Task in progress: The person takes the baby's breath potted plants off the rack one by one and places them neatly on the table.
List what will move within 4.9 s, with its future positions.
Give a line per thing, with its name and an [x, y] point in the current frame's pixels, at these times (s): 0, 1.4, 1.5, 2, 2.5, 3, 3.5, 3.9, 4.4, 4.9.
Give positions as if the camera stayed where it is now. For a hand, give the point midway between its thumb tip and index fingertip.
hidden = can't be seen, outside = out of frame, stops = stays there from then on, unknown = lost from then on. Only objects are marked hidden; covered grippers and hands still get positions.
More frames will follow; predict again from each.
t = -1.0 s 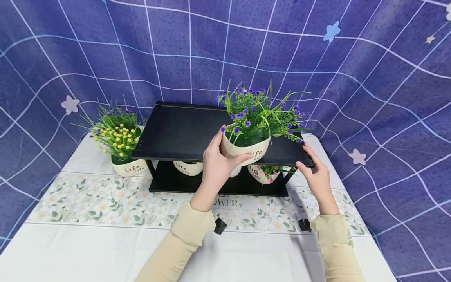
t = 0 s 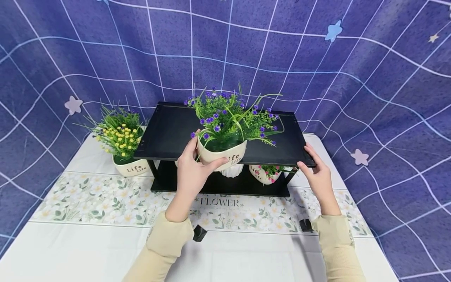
purple-flowered plant in cream pot: [224, 136] [177, 142] [172, 143] [151, 147] [136, 152] [118, 156] [106, 164] [105, 171] [111, 175] [119, 180]
left hand: [211, 144] [160, 150] [157, 151] [142, 161] [127, 170] [106, 179] [95, 184] [94, 186] [101, 188] [107, 190]

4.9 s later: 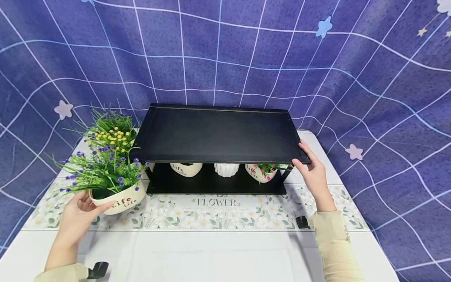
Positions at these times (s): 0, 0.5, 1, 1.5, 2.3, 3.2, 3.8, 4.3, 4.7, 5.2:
purple-flowered plant in cream pot: [113, 184] [116, 187] [119, 184] [119, 182] [120, 180] [121, 173] [119, 174] [119, 174] [112, 174] [112, 174]
left hand: [101, 195] [105, 197] [109, 194] [106, 193] [103, 192] [103, 186] [104, 184] [98, 186] [88, 186] [32, 173]

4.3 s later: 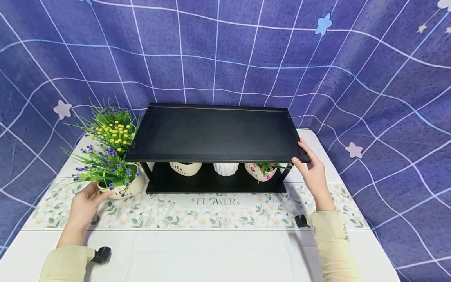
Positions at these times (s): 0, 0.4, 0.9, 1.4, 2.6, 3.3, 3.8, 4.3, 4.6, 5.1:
purple-flowered plant in cream pot: [116, 175] [103, 175] stops
left hand: [97, 185] [87, 186] [31, 174] [91, 143] [139, 141] stops

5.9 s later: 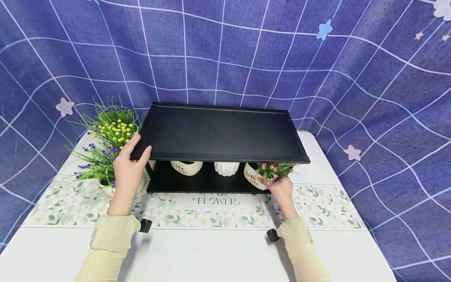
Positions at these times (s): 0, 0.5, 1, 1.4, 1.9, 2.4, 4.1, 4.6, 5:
pink-flowered plant in cream pot: [264, 174] [268, 178] [277, 186] [288, 188] [302, 194] hidden [313, 168] [315, 161] [314, 154]
right hand: [261, 177] [265, 182] [276, 189] [285, 196] [298, 207] unknown

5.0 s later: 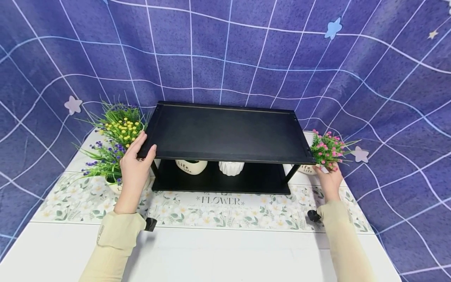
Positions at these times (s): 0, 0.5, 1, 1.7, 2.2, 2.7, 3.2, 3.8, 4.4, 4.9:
pink-flowered plant in cream pot: [321, 155] [319, 149] [320, 144] stops
right hand: [315, 164] [314, 158] [313, 154] [313, 152] [315, 156] [316, 159] [318, 163] [308, 172] [292, 177] [268, 172]

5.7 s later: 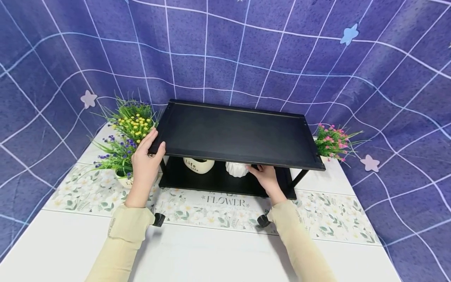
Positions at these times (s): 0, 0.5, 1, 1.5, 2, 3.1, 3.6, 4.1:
pale yellow-flowered plant in white ribbed pot: [237, 168] [237, 169] [237, 169] [239, 169] [249, 174] [277, 189] [292, 196] [312, 200]
right hand: [248, 159] [236, 159] [233, 161] [237, 161] [246, 169] [276, 189] [290, 199] [307, 203]

